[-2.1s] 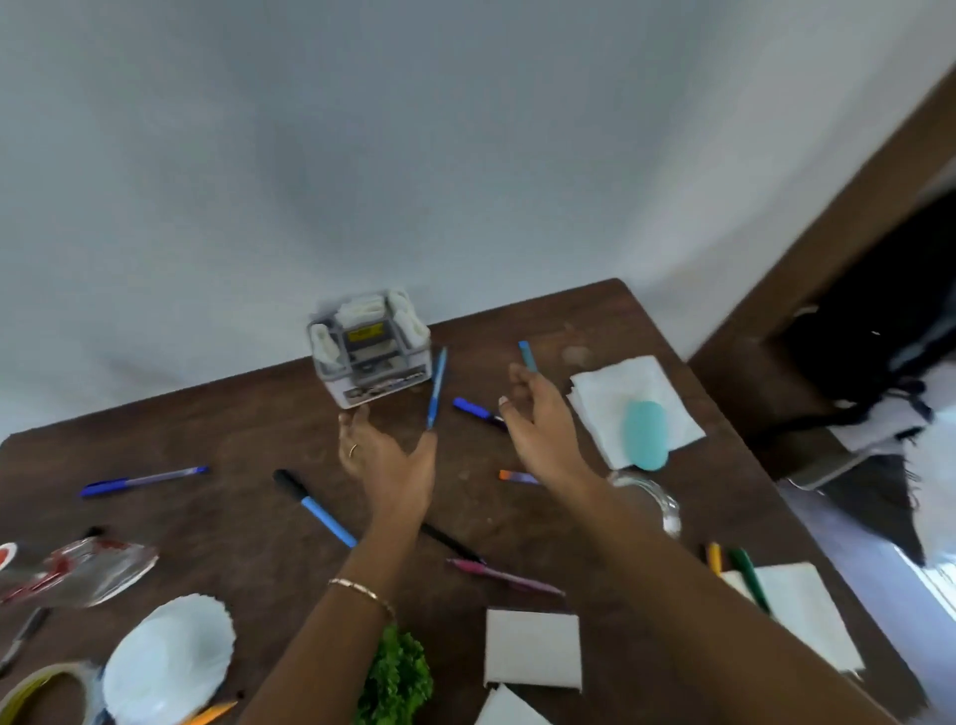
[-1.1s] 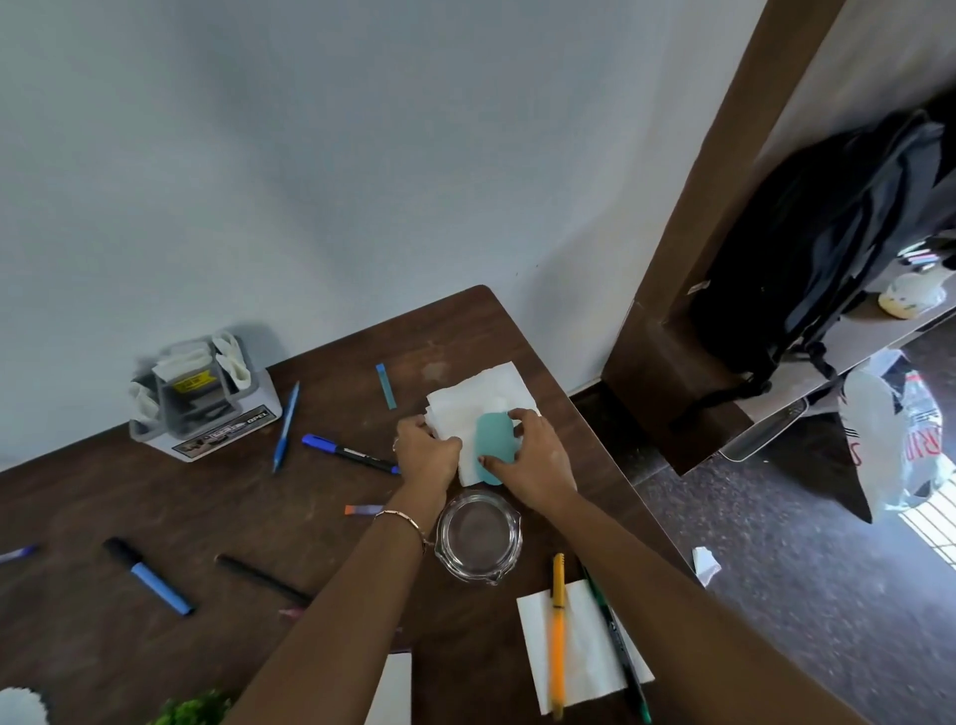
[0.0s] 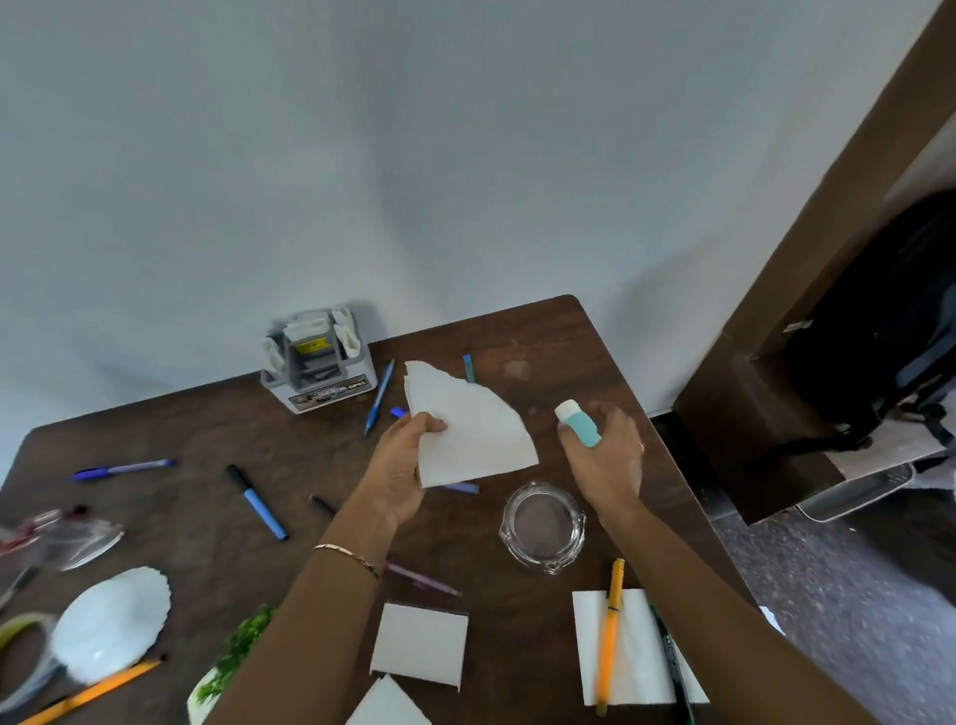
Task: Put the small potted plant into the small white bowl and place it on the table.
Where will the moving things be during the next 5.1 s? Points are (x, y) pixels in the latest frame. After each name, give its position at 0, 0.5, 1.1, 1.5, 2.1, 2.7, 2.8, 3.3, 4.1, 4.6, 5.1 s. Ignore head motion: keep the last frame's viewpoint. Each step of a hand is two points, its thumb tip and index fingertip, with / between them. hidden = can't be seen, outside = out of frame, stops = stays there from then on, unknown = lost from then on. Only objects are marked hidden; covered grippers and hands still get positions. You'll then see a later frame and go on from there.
white paper napkin: (469, 429) (397, 458) (324, 480) (334, 470) (299, 405) (297, 322) (298, 325) (304, 332) (312, 335) (320, 339) (308, 329)
left hand: (450, 428)/(446, 415) (352, 463)/(356, 446) (229, 480)/(263, 465) (290, 487)/(291, 461) (245, 403)/(244, 389) (248, 289)/(268, 285) (250, 294)/(272, 291) (264, 301)/(284, 297) (281, 298)/(290, 277) (288, 320)/(303, 312) (300, 410)/(272, 371)
right hand: (561, 421)/(590, 407) (425, 453)/(423, 429) (357, 465)/(336, 453) (398, 418)/(353, 417) (344, 401)/(332, 390) (318, 341)/(319, 321) (318, 344)/(320, 325) (316, 349)/(312, 319) (322, 334)/(326, 325) (319, 345)/(324, 319) (378, 416)/(380, 385)

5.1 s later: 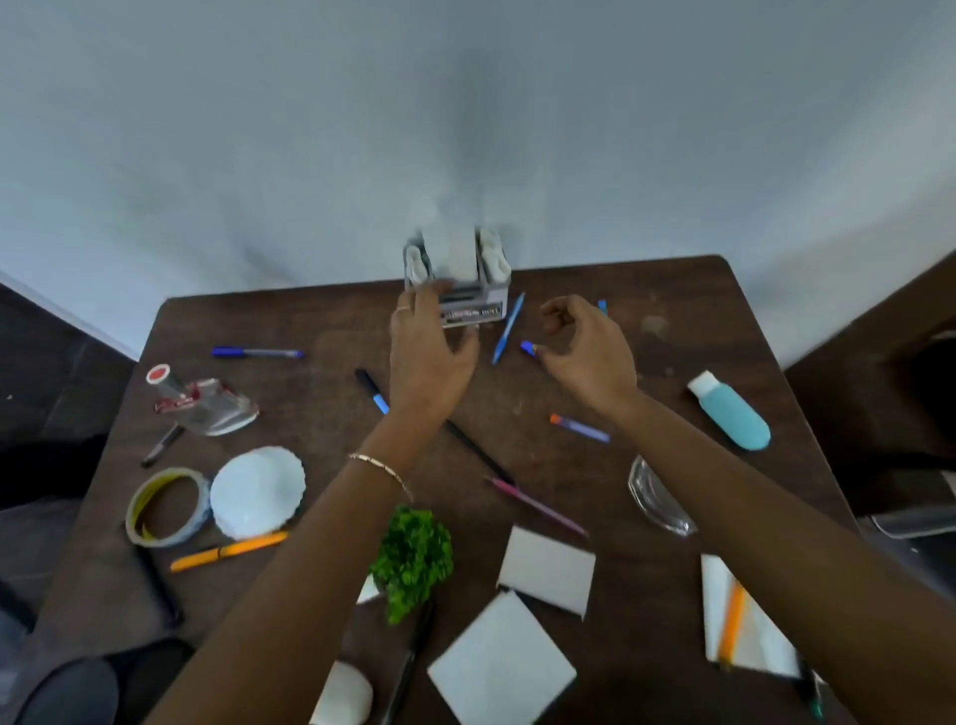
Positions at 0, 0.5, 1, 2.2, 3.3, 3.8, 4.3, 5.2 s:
white paper napkin: (502, 665) (502, 665) (514, 685) (453, 482) (422, 302) (458, 271) (468, 282) (457, 281)
left hand: (471, 329)/(448, 283) (503, 577)/(496, 555) (510, 667)/(460, 615) (394, 487)/(419, 478) (407, 298)/(387, 273) (447, 245)/(466, 229) (455, 277)/(471, 265) (700, 547)/(687, 487)
right hand: (539, 350)/(546, 318) (581, 583)/(584, 564) (538, 672)/(537, 628) (487, 480)/(479, 452) (480, 310)/(463, 294) (484, 304)/(482, 289) (491, 308)/(486, 293) (792, 536)/(787, 518)

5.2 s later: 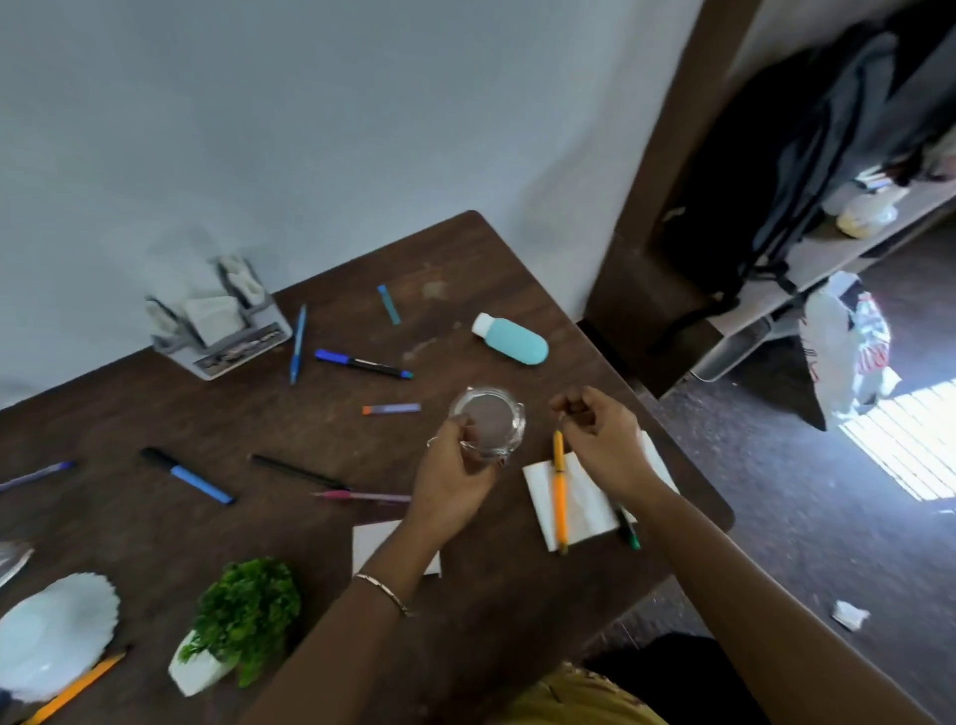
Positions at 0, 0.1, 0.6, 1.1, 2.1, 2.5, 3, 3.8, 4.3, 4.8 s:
white paper napkin: (583, 498) (583, 498) (655, 488) (646, 492) (742, 455) (650, 468) (365, 531) (161, 564) (119, 533) (157, 522)
orange marker: (560, 490) (560, 490) (587, 452) (572, 448) (544, 491) (532, 511) stops
green marker: (626, 525) (626, 525) (626, 525) (578, 457) (579, 490) (549, 526) stops
left hand: (504, 462)/(481, 416) (534, 480)/(513, 440) (610, 497)/(597, 450) (586, 506)/(580, 484) (567, 426)/(564, 432) (582, 424)/(561, 398) (366, 423)/(375, 424) (147, 496)/(127, 466) (102, 489)/(211, 443) (210, 476)/(235, 460)
right hand: (564, 418)/(553, 406) (616, 436)/(606, 417) (637, 488)/(659, 451) (633, 470)/(643, 467) (708, 403)/(701, 381) (609, 385)/(596, 365) (416, 388)/(369, 403) (216, 485)/(210, 468) (184, 479)/(175, 436) (230, 449)/(220, 410)

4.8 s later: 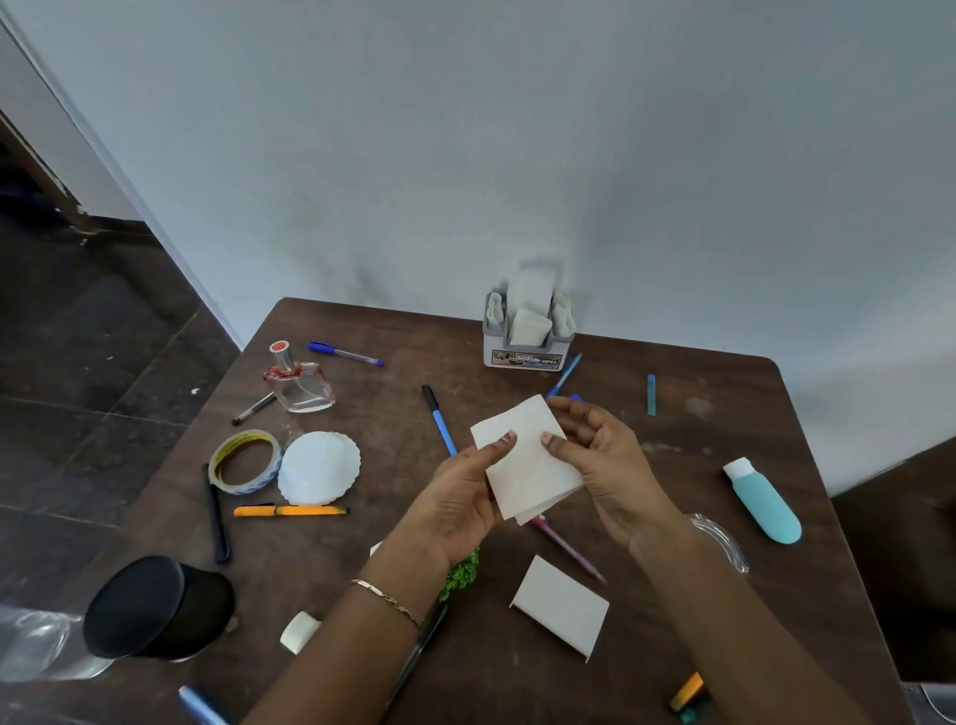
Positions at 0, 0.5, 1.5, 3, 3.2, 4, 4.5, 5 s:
white paper napkin: (526, 457) (514, 459) (497, 434) (528, 330) stops
left hand: (521, 442)/(523, 440) (505, 451)/(504, 445) (501, 436)/(508, 427) (519, 321)/(520, 319) (521, 315)/(525, 310) (515, 314)/(527, 314) (512, 332)/(513, 306) (363, 466)/(360, 458)
right hand: (541, 432)/(549, 401) (534, 447)/(542, 436) (518, 443)/(519, 412) (540, 329)/(535, 320) (539, 334)/(534, 321) (549, 334)/(545, 303) (549, 364)/(558, 335) (464, 483)/(458, 457)

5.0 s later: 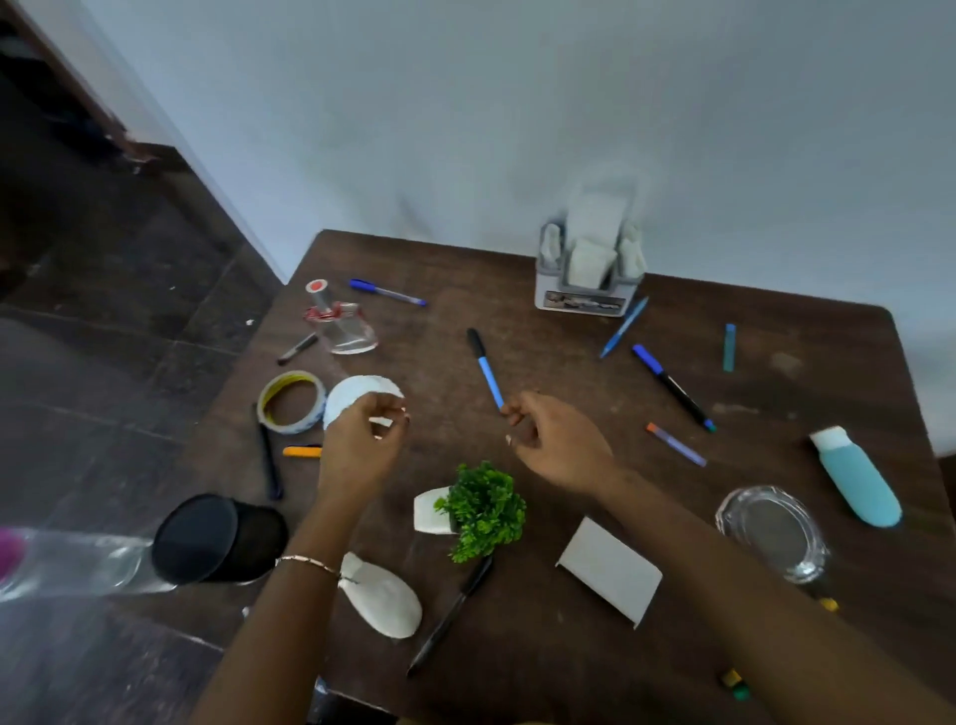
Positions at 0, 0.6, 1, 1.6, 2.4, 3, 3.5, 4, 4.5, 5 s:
small white bowl: (358, 398) (377, 401) (381, 404) (395, 370) (691, 329) (710, 281) (683, 286) (682, 282) (691, 291) (691, 291)
slim light blue pen: (624, 326) (624, 326) (624, 326) (624, 326) (624, 326) (636, 325) (628, 348) stops
left hand: (402, 417)/(400, 408) (399, 422)/(345, 375) (397, 412)/(348, 371) (348, 359)/(392, 356) (632, 310)/(653, 326) (611, 345)/(617, 332) (589, 296)/(586, 298) (571, 292)/(583, 290) (604, 368)/(607, 361) (450, 474)/(453, 453)
right hand: (508, 438)/(503, 411) (410, 444)/(407, 399) (415, 421)/(411, 389) (437, 370)/(429, 368) (730, 347)/(722, 332) (749, 286)/(746, 285) (717, 292)/(718, 290) (718, 289)/(720, 291) (696, 398)/(697, 382) (514, 548)/(520, 459)

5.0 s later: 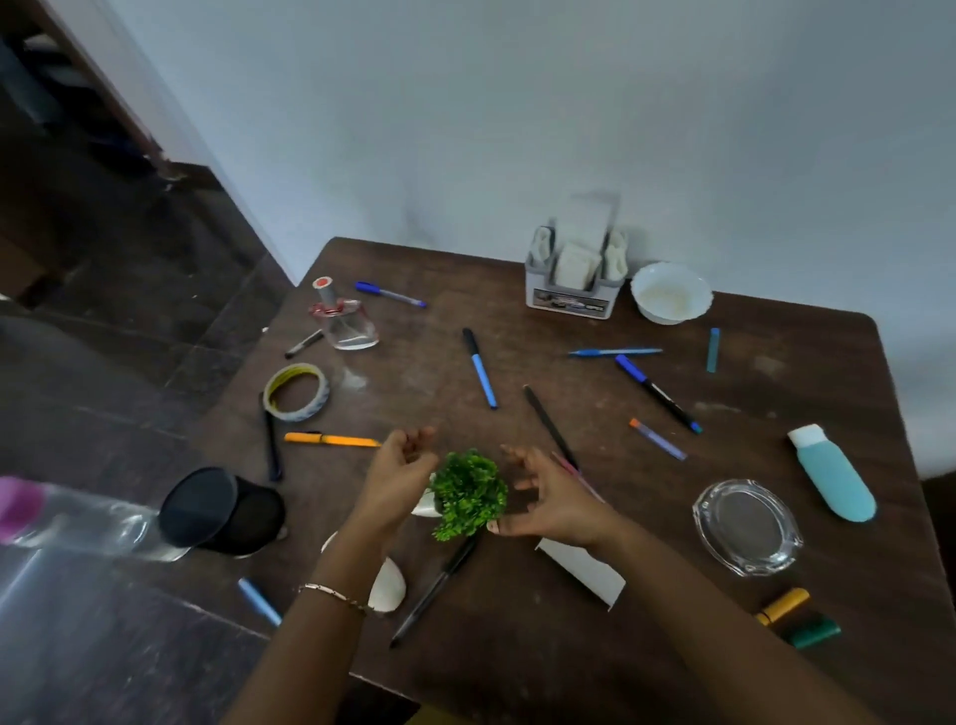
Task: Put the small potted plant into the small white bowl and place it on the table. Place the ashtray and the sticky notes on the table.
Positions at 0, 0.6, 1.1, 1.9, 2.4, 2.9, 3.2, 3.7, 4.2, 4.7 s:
small potted plant: (465, 493) (460, 451) (605, 327) (680, 265) (673, 273) stops
clear glass ashtray: (747, 526) (747, 526) (747, 526) (747, 526) (747, 526) (747, 526) (733, 516) (730, 515) (761, 480) (768, 400)
left hand: (432, 457)/(436, 437) (459, 494)/(447, 451) (589, 364)/(589, 326) (659, 274)/(666, 248) (661, 267)/(659, 230) (685, 429)/(678, 402) (690, 512)/(683, 481) (696, 529)/(689, 483) (744, 476)/(757, 453) (751, 401)/(756, 400)
right hand: (487, 526)/(499, 447) (462, 477)/(475, 430) (599, 332)/(624, 296) (678, 283)/(705, 253) (678, 293)/(722, 241) (699, 470)/(731, 417) (700, 563)/(756, 478) (719, 554)/(761, 475) (825, 469)/(774, 473) (811, 427)/(801, 423)

